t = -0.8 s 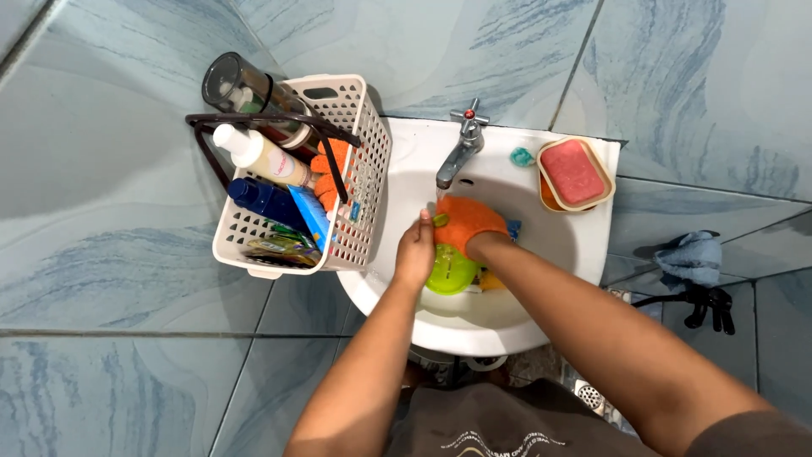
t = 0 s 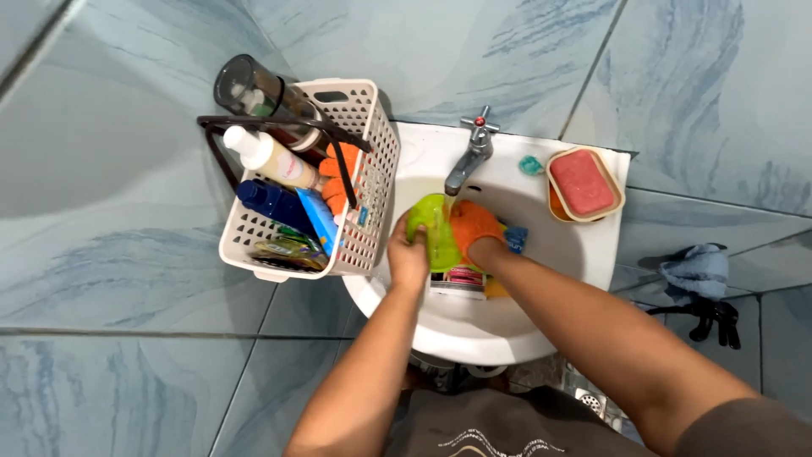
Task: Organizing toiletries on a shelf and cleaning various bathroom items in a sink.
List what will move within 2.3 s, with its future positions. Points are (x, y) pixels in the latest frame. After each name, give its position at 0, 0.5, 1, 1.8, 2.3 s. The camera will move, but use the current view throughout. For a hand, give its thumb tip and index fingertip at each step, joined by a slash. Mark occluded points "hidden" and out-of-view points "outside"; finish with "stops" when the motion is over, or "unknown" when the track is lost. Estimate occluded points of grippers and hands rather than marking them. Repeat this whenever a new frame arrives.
lime green plastic soap case: (434, 231) (440, 246) (443, 246) (443, 254) (436, 233)
left hand: (421, 226)/(412, 208) (429, 232)/(420, 233) (416, 229)/(414, 231) (435, 240)/(424, 244) (421, 238)/(415, 227)

